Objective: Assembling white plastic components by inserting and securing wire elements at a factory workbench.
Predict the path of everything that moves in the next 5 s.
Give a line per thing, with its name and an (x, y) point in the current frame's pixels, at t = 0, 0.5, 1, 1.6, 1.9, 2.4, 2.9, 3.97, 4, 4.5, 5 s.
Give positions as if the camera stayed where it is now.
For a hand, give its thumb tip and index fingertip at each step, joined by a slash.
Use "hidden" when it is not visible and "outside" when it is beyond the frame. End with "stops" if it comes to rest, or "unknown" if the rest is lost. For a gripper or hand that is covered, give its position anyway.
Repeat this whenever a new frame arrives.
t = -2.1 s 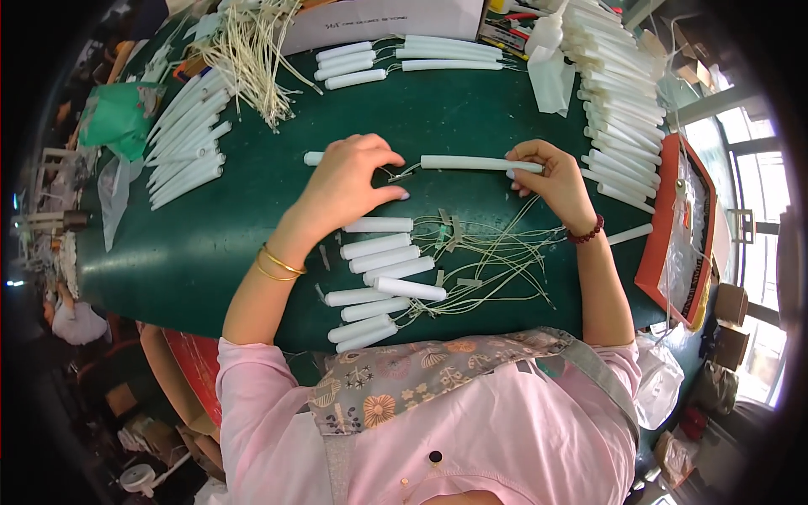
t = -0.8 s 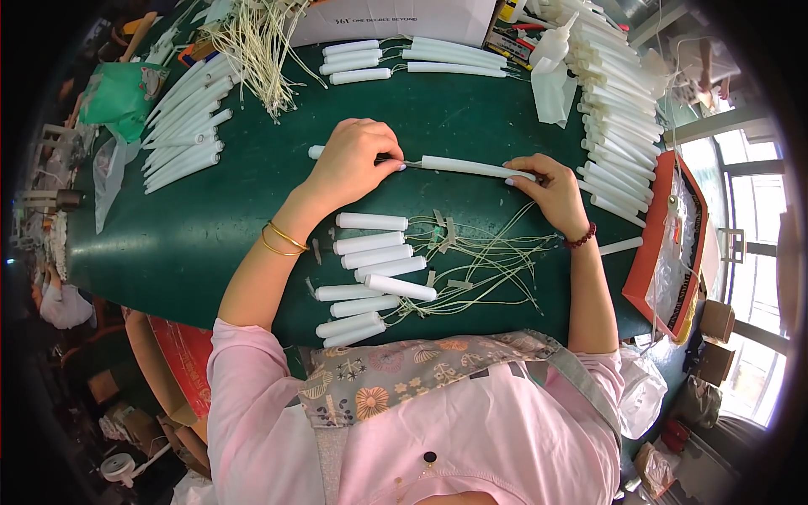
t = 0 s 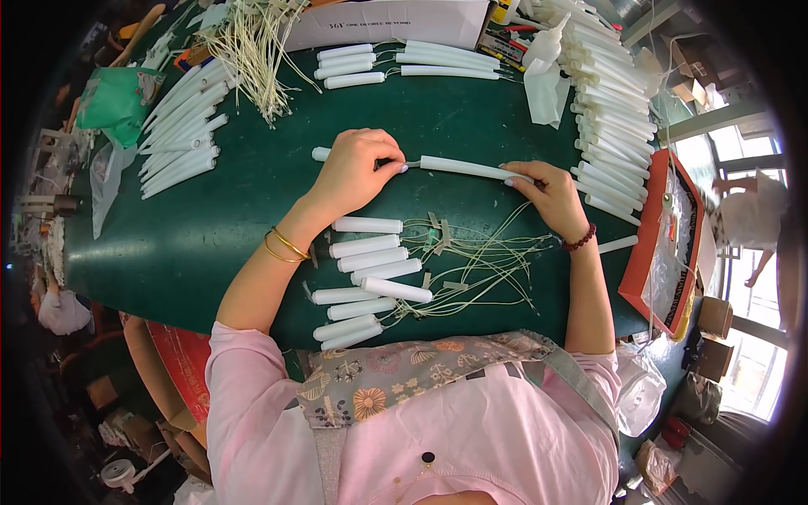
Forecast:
long white tapered tube: (476, 168) (473, 172) (456, 173) (453, 120) (454, 80) stops
short white tube with wires: (340, 157) (342, 157) (340, 156) (350, 118) (358, 83) stops
short white tube with wires: (366, 225) (366, 225) (366, 225) (366, 225) (366, 225) (369, 194) (341, 167) (333, 181) (335, 180) (341, 179) (346, 176)
left hand: (401, 165)/(398, 161) (405, 167)/(402, 162) (427, 173)/(423, 157) (344, 129)/(341, 114) (346, 118)/(344, 101) (356, 203)/(364, 185) (421, 218)/(424, 212) (455, 179)/(452, 176) (457, 178)/(453, 175) (472, 198)/(489, 150) (467, 159)/(477, 150)
right hand: (513, 182)/(508, 167) (520, 188)/(511, 174) (519, 187)/(510, 160) (487, 128)/(485, 117) (488, 107)/(488, 99) (468, 212)/(472, 202) (526, 274)/(523, 269) (493, 237)/(490, 225) (498, 213)/(499, 202) (513, 174)/(512, 166) (537, 173)/(530, 161)

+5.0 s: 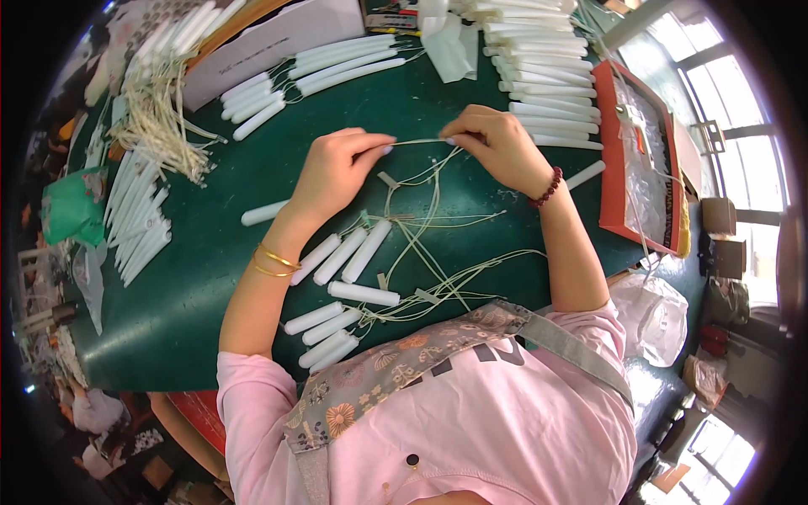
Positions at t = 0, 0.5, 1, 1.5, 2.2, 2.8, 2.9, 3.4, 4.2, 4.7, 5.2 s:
long white tapered tube: (566, 141) (550, 146) (457, 137) (388, 140) (393, 129) (382, 131) (382, 132) (375, 136) (384, 140) (372, 134) (378, 134)
left hand: (379, 149)/(387, 136) (371, 148)/(382, 142) (369, 151)/(373, 137) (339, 217)/(313, 201) (318, 165)/(316, 163) (312, 164)/(312, 156) (311, 166)/(313, 158) (309, 160)/(291, 167) (323, 182)/(314, 173) (305, 165)/(296, 178) (303, 166)/(295, 178)
right hand: (457, 134)/(445, 125) (533, 150)/(526, 133) (449, 141)/(429, 128) (415, 142)/(390, 122) (428, 124)/(419, 109) (426, 124)/(421, 113) (425, 125)/(420, 115) (426, 124)/(416, 113) (441, 112)/(420, 105) (433, 118)/(423, 109) (438, 115)/(428, 105)

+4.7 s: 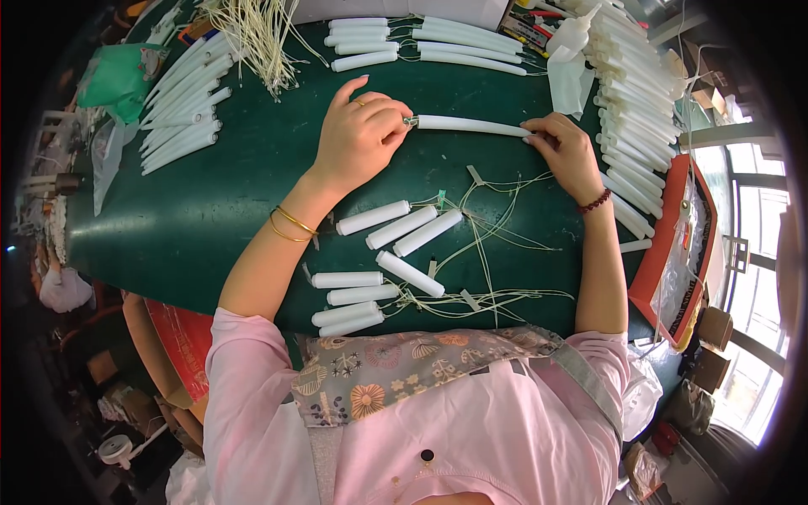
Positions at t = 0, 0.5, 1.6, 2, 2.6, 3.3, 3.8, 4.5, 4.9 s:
short white tube with wires: hidden hidden hidden (387, 183) (740, 321) hidden hidden hidden hidden
long white tapered tube: (475, 125) (480, 128) (502, 117) stops
short white tube with wires: (372, 217) (372, 217) (372, 217) (372, 217) (375, 217) (371, 216) (377, 213) (383, 213) (359, 176)
left hand: (401, 125)/(389, 133) (398, 124)/(387, 133) (371, 126)/(368, 138) (401, 153)/(386, 162) (391, 211)/(409, 196) (380, 206)/(402, 193) (376, 210)/(398, 196) (376, 215)/(398, 198) (363, 183)/(375, 163)
right hand: (532, 137)/(527, 124) (537, 137)/(533, 123) (468, 173)/(472, 96) (444, 173)/(450, 155) (749, 364)/(746, 358) (653, 345)/(650, 343) (648, 337)/(645, 331) (680, 370)/(687, 369) (640, 246)/(637, 231)

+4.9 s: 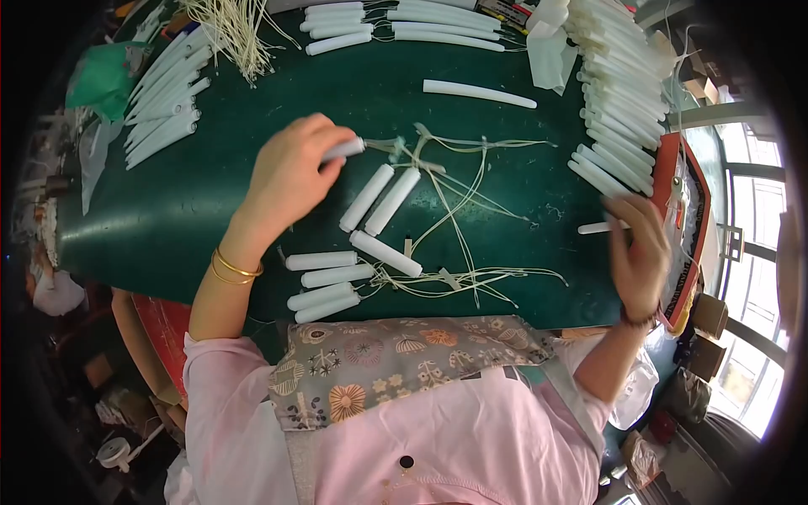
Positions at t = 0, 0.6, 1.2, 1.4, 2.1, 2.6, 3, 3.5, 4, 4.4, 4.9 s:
long white tapered tube: (480, 92) (480, 92) (480, 92) (480, 92) (481, 92) (484, 91) (484, 91) (488, 93) (523, 82) (535, 91) (475, 103)
short white tube with wires: (335, 151) (322, 139) stops
short white tube with wires: (366, 197) (382, 186) (321, 173) (329, 179) (303, 115) (303, 118) (303, 120) (302, 123) (299, 119) (280, 122) hidden
left hand: (339, 159)/(352, 138) (392, 214)/(392, 168) (335, 188)/(337, 164) (344, 191)/(341, 172) (307, 126)/(301, 112) (439, 118)/(445, 96) (446, 117)/(441, 108) (408, 47)/(414, 48) (368, 18)/(383, 24) (416, 81)/(413, 79) (402, 88)/(403, 66)
right hand: (635, 226)/(631, 209) (456, 137)/(456, 124) (515, 168)/(503, 163) (504, 169)/(499, 168) (518, 118)/(500, 100) (508, 127)/(505, 112) (500, 115)/(502, 107) (521, 106)/(520, 89) (554, 102)/(555, 90) (570, 102)/(573, 90) (519, 116)/(515, 100)

